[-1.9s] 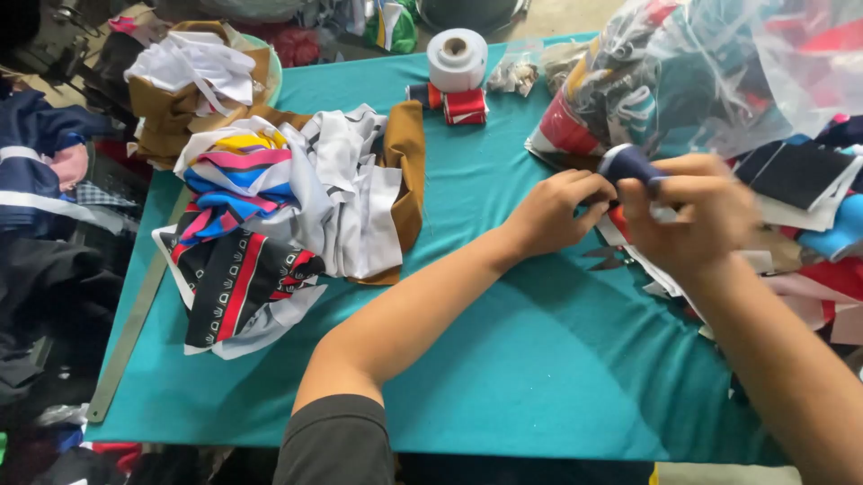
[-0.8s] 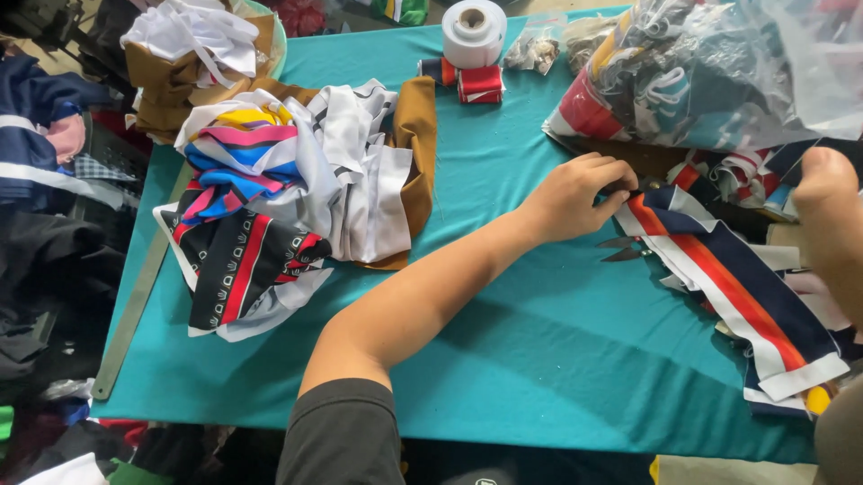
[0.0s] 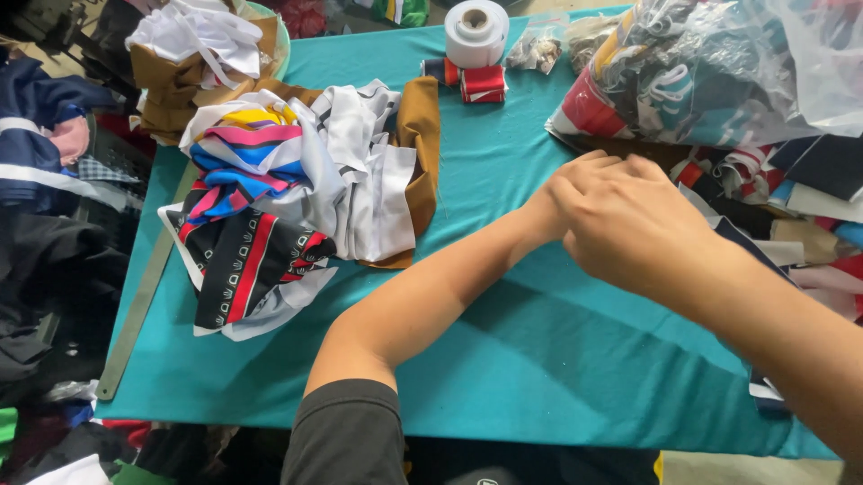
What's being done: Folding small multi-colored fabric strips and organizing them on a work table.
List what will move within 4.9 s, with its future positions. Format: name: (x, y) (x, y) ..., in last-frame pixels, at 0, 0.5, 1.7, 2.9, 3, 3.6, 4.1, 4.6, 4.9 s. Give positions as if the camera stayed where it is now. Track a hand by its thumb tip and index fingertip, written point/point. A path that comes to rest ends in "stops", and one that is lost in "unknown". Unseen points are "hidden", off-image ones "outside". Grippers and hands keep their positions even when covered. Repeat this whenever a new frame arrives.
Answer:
navy, orange and white striped fabric strip: (735, 240) (718, 270) (675, 218) (663, 216) (654, 201) (648, 186) (554, 174) (610, 195) (606, 195)
navy fabric strip with white edging: (766, 391) (766, 391) (641, 262) hidden hidden hidden (683, 187) (686, 208) (679, 196)
left hand: (620, 191)/(623, 197) (629, 193)/(636, 190) (642, 210)/(642, 197) (647, 191)/(655, 185) (638, 176)/(646, 164) (607, 159)/(608, 161) (458, 179)/(445, 185) (574, 246)/(597, 187) (578, 216)/(566, 226)
right hand: (589, 223)/(576, 202) (749, 365)/(776, 323) (673, 267)/(682, 210) (690, 171)/(673, 168) (671, 170)/(668, 158) (631, 193)/(656, 160) (663, 172)/(671, 159) (725, 175)/(706, 164) (731, 171)/(713, 164)

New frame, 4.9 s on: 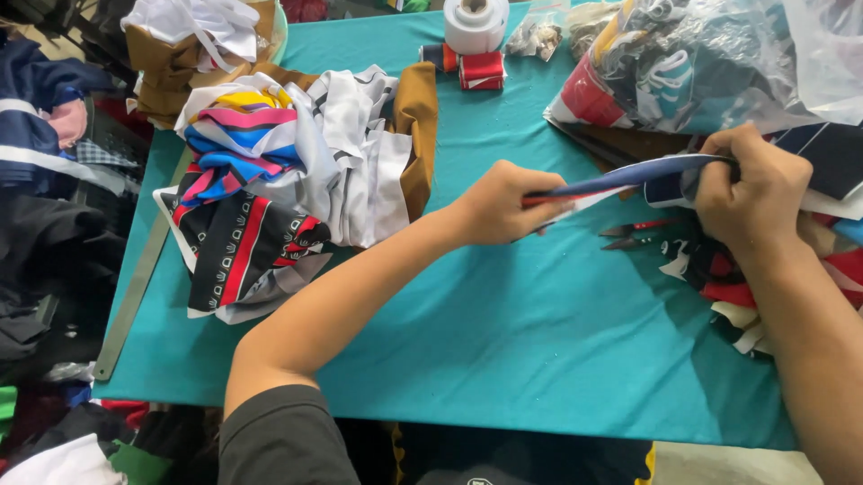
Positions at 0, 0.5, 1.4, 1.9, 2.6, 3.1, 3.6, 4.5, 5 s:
navy, orange and white striped fabric strip: (600, 186) (519, 222) (518, 220) (505, 212) (531, 221) (541, 208) (513, 186) (508, 218) (524, 223)
navy fabric strip with white edging: (674, 189) (644, 191) hidden hidden (643, 215) stops
left hand: (570, 206)/(558, 216) (539, 234)/(517, 250) (521, 227)/(534, 208) (514, 203)/(521, 192) (537, 233)/(553, 206) (514, 199)/(524, 171) (477, 171)/(480, 137) (493, 203)/(499, 178) (508, 223)/(496, 234)
right hand: (727, 164)/(709, 157) (672, 165)/(663, 154) (586, 182)/(569, 175) (578, 216)/(558, 198) (520, 243)/(530, 242) (535, 234)/(542, 224) (539, 232)/(549, 233) (536, 215)/(532, 223) (541, 246)/(530, 196)

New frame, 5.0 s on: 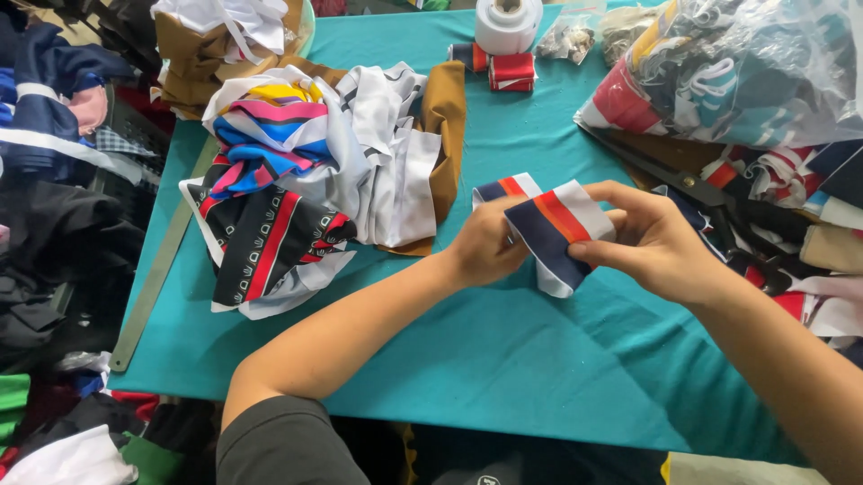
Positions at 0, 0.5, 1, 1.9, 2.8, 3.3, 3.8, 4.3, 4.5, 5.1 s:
navy, orange and white striped fabric strip: (556, 229) (548, 237) (549, 218) (552, 255) (548, 226) (547, 232) (548, 231) (555, 229) (551, 230) (562, 232)
left hand: (540, 228)/(524, 239) (542, 218)/(561, 208) (511, 188)/(547, 184) (541, 257)/(560, 200) (537, 225)/(522, 227) (538, 233)/(542, 229) (531, 231)/(548, 227) (551, 213)/(548, 215) (546, 204)/(545, 208) (554, 245)/(560, 238)
right hand: (574, 253)/(563, 202) (557, 247)/(561, 203) (572, 253)/(565, 223) (560, 254)/(562, 249) (567, 224)/(582, 189) (554, 246)/(563, 186) (584, 236)/(590, 232) (600, 207)/(599, 206) (596, 200)/(592, 196) (580, 220)/(581, 188)

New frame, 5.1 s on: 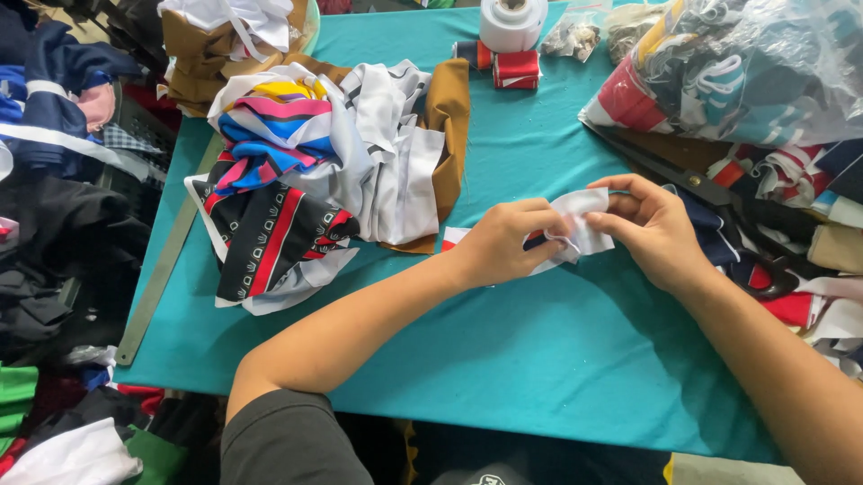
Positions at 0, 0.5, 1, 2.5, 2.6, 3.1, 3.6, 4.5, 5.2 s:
navy, orange and white striped fabric strip: (566, 232) (554, 239) (547, 248) (540, 257) (545, 254) (582, 212) (571, 224) (565, 224) (578, 217)
left hand: (558, 245)/(564, 237) (559, 221)/(559, 204) (564, 226)/(558, 219) (579, 236)/(566, 212) (580, 236)/(566, 216) (526, 250)/(492, 254) (474, 248)/(461, 261) (471, 257)/(469, 233) (452, 263)/(476, 264)
right hand: (584, 219)/(585, 188) (582, 219)/(577, 215) (578, 218)/(574, 213) (578, 250)/(577, 243) (589, 240)/(586, 234) (678, 168)/(675, 163) (673, 174)/(681, 152) (661, 184)/(664, 149) (672, 176)/(674, 171)

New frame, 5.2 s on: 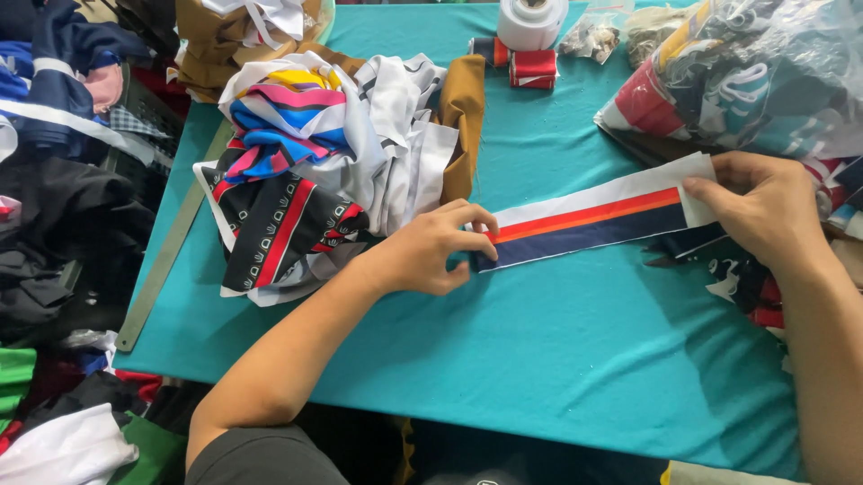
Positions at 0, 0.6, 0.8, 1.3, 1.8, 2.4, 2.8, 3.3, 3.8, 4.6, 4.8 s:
navy, orange and white striped fabric strip: (593, 218) (594, 233) (597, 236) (593, 237) (639, 214) (597, 236) (577, 246) (550, 259) (516, 272) (539, 261) (535, 261)
left hand: (464, 260)/(489, 263) (475, 282)/(481, 293) (482, 291)/(488, 302) (491, 325)/(475, 313) (614, 285)/(645, 225) (552, 302)/(563, 284) (526, 280)/(528, 279) (517, 268)/(522, 265) (500, 233)/(497, 227) (501, 258)/(498, 243) (472, 252)/(492, 243)
right hand: (690, 181)/(692, 175) (695, 184)/(691, 183) (696, 179)/(692, 179) (692, 178)/(691, 177) (684, 177)/(683, 166) (662, 187)/(658, 190) (633, 196)/(636, 192) (580, 219)/(586, 223) (536, 243)/(534, 239) (581, 228)/(576, 222) (626, 210)/(625, 202)

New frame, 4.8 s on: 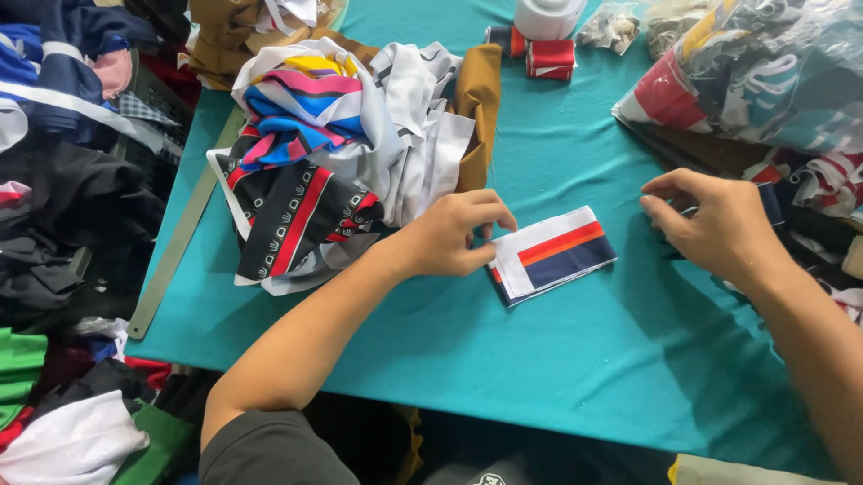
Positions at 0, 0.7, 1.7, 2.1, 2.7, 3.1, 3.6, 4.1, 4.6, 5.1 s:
navy, orange and white striped fabric strip: (553, 253) (553, 254) (551, 254) (553, 255) (548, 257) (556, 257) (557, 261) (578, 253) (594, 236) (596, 233)
left hand: (488, 244)/(509, 235) (508, 261)/(494, 240) (505, 268)/(522, 243) (513, 259)/(513, 257) (499, 265)/(508, 251) (496, 264)/(509, 250) (507, 272)/(528, 267) (558, 294)/(554, 269) (610, 330)/(639, 242) (598, 338)/(624, 253)
right hand: (645, 204)/(643, 196) (615, 215)/(618, 218) (612, 217)/(616, 214) (604, 223)/(613, 215) (590, 240)/(604, 232) (602, 231)/(613, 230) (601, 236)/(598, 227) (611, 227)/(608, 223) (639, 216)/(636, 215) (636, 215)/(634, 212)

